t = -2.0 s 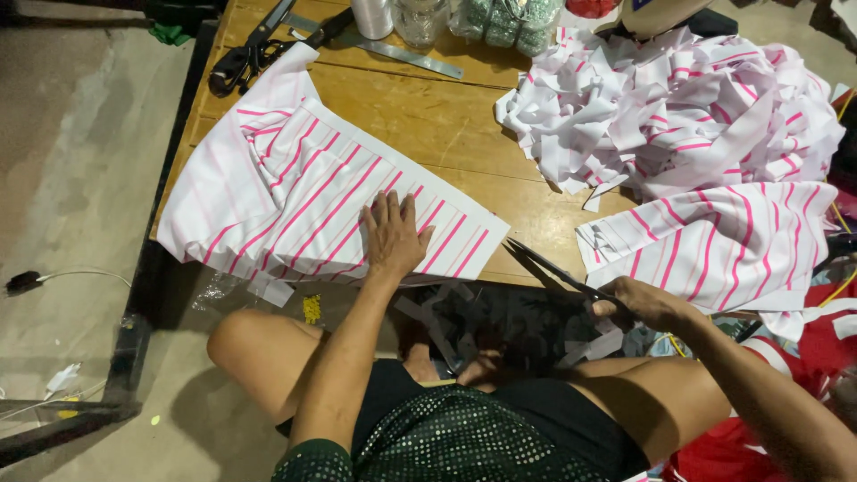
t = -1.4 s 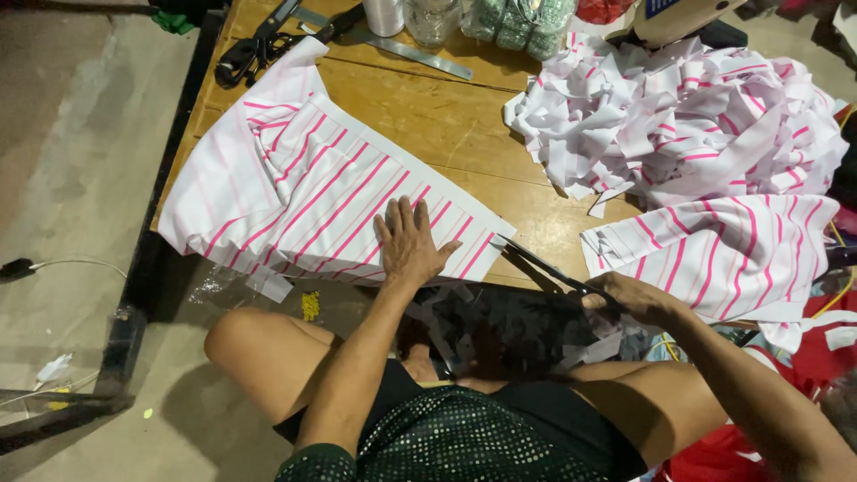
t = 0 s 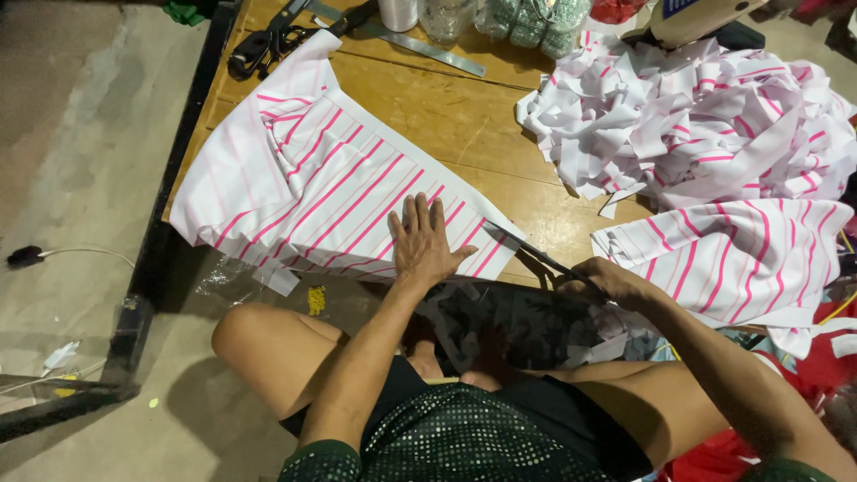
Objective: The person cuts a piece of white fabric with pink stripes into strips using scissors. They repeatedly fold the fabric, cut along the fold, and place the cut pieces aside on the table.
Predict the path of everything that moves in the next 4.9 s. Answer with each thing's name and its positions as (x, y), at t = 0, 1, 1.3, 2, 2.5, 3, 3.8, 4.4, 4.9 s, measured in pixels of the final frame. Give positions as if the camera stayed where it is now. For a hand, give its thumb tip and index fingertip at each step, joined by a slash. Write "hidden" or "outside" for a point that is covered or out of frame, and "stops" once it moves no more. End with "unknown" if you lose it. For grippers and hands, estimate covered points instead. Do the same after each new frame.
white fabric with pink stripes: (336, 187) (336, 187) (336, 187) (336, 187) (336, 187) (336, 187) (336, 187) (335, 191) (357, 190)
black scissors: (552, 264) (536, 255) (535, 256) (511, 239) (499, 231) (489, 222) (468, 208) (465, 208) (510, 186)
left hand: (476, 252)/(436, 202) (482, 262)/(445, 211) (484, 264)/(448, 213) (488, 269)/(456, 218) (483, 276)/(461, 222) (483, 277)/(463, 225) (485, 275)/(461, 228) (481, 275)/(457, 242) (491, 302)/(481, 276)
right hand: (559, 289)/(576, 298) (532, 283)/(551, 288) (535, 281)/(552, 289) (508, 266)/(533, 271) (500, 254)/(518, 261) (484, 246)/(507, 252) (459, 230)/(483, 236) (474, 230)/(479, 242) (500, 223)/(520, 214)

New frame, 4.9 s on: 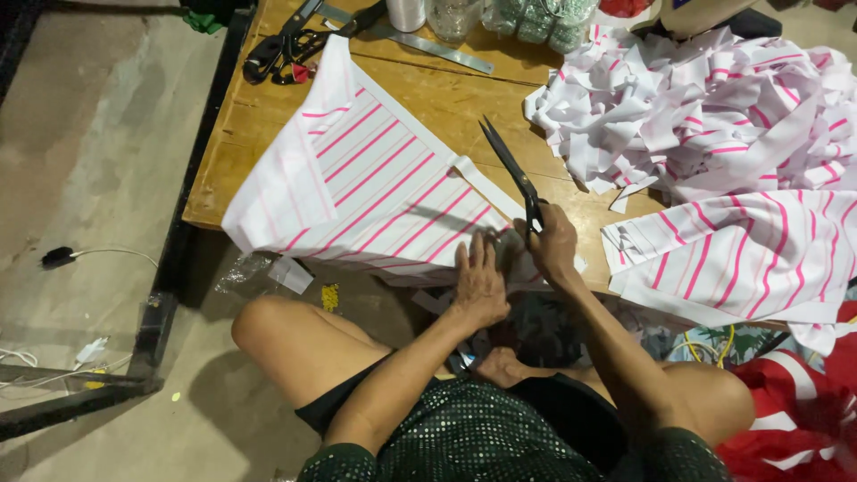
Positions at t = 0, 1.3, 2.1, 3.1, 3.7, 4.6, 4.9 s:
white fabric with pink stripes: (372, 191) (411, 219) stops
black scissors: (524, 185) (561, 262) (530, 242) (513, 229) (500, 216) (485, 204) (479, 197)
left hand: (506, 300)/(496, 275) (451, 222)/(428, 180) (452, 225)/(427, 181) (455, 228)/(430, 184) (460, 235)/(435, 188) stops
right hand: (514, 222)/(534, 212) (572, 295)/(590, 302) (523, 265)/(548, 272) (511, 249)/(533, 258) (495, 235)/(514, 246) (483, 227)/(503, 238) (475, 214)/(489, 223)

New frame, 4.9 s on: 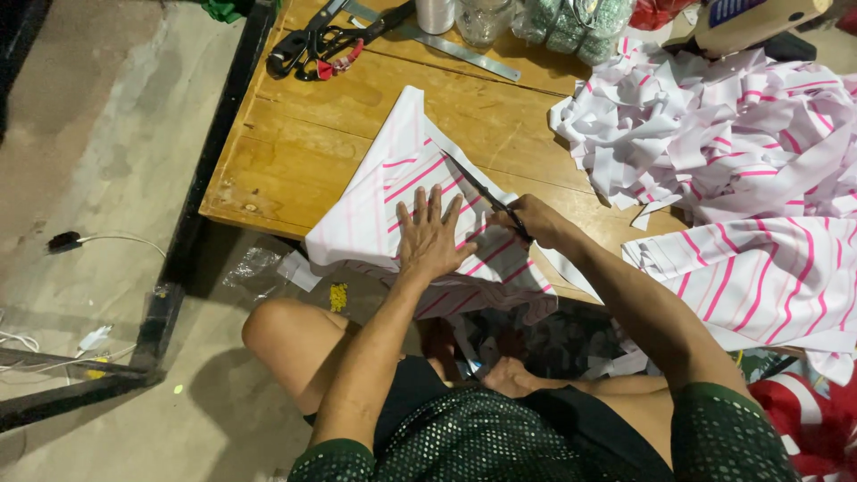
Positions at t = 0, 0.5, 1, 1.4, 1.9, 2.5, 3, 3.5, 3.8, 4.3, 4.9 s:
white fabric with pink stripes: (422, 224) (425, 229) (423, 225) (419, 210) (424, 211) (427, 212) (421, 213) (421, 206) stops
black scissors: (498, 204) (510, 199) (495, 189) (493, 190) (517, 217) (515, 219) (503, 216) (498, 211) (496, 211) (490, 202) (478, 187)
left hand: (478, 246)/(458, 197) (476, 250)/(460, 201) (430, 189)/(417, 159) (410, 161)/(405, 134) (434, 175)/(419, 137) (437, 177)/(419, 137) (432, 164)/(432, 136) (435, 154)/(413, 116) stops
right hand: (493, 221)/(507, 230) (506, 241)/(519, 241) (499, 230)/(506, 208) (490, 223)/(505, 211) (519, 253)/(537, 262) (512, 244)/(532, 254) (493, 239)/(515, 250) (490, 239)/(513, 248) (500, 241)/(513, 250) (494, 224)/(504, 236) (471, 211)/(489, 224)

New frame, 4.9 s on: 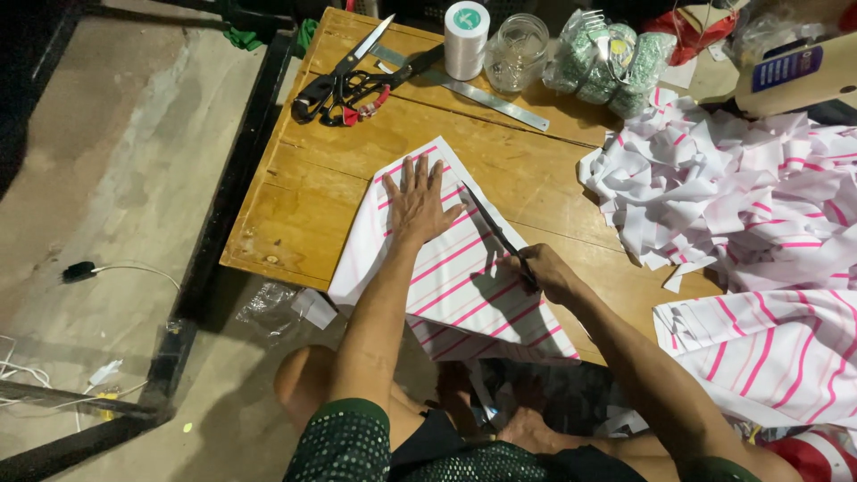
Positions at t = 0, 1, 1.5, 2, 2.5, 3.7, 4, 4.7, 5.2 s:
black scissors: (508, 240) (484, 214) (479, 205) (471, 194) (495, 189) (597, 241) stops
white fabric strip: hidden (516, 247) (516, 247) (516, 247) (516, 247) (551, 261) (672, 183) hidden hidden
left hand: (461, 208)/(439, 164) (461, 209)/(438, 163) (461, 208)/(437, 163) (456, 210)/(436, 163) (462, 208)/(437, 164) (452, 199)/(432, 166) (453, 198)/(432, 167) (449, 196)/(429, 168) (451, 231)/(413, 201)
right hand: (499, 263)/(516, 276) (472, 235)/(490, 247) (466, 219)/(484, 236) (458, 209)/(477, 223) (491, 205)/(489, 210) (555, 290)/(553, 276) (679, 182)/(681, 170) (460, 308)/(464, 271) (473, 316)/(484, 279)

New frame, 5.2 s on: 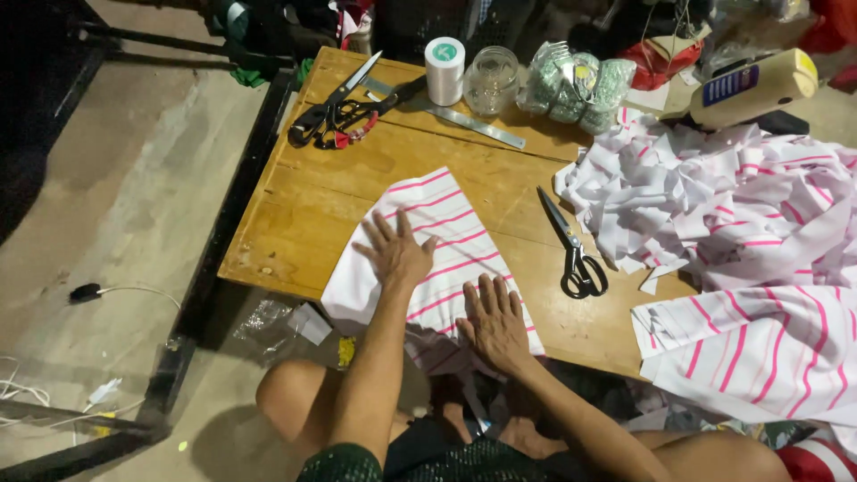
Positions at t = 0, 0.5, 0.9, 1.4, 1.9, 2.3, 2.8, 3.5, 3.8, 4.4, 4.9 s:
black scissors: (572, 246) (572, 246) (572, 246) (572, 246) (572, 246) (572, 246) (572, 246) (572, 242) (576, 248) (643, 318) (637, 305)
left hand: (434, 240)/(398, 213) (442, 261)/(458, 240) (430, 255)/(419, 237) (391, 237)/(365, 210) (371, 215)/(345, 189) (364, 259)/(333, 239) (386, 259)/(362, 239) (443, 272)/(402, 241) stops
right hand: (457, 319)/(467, 284) (476, 285)/(485, 248) (470, 284)/(483, 249) (487, 282)/(507, 249) (482, 285)/(503, 252) (479, 285)/(505, 250) (473, 301)/(488, 261) (568, 272)/(582, 260) (567, 282)/(586, 273) (653, 342)/(666, 346) (651, 324)/(667, 329)

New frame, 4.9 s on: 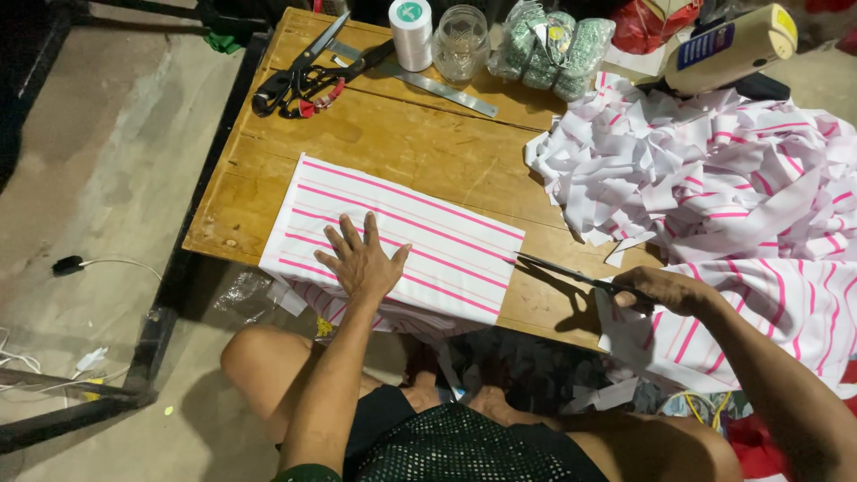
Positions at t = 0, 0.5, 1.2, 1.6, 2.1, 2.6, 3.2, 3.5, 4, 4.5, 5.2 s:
black scissors: (593, 283) (569, 269) (566, 270) (559, 268) (543, 262) (527, 256) (512, 251) (504, 249) (496, 244) (486, 241) (449, 228)
right hand: (611, 302)/(629, 307) (590, 293)/(603, 293) (586, 297)/(597, 296) (577, 288)/(592, 291) (558, 285)/(570, 287) (544, 277)/(559, 281) (534, 270)/(541, 274) (525, 274)/(539, 274) (519, 266)/(529, 269) (510, 260)/(512, 264) (474, 247)/(486, 249)

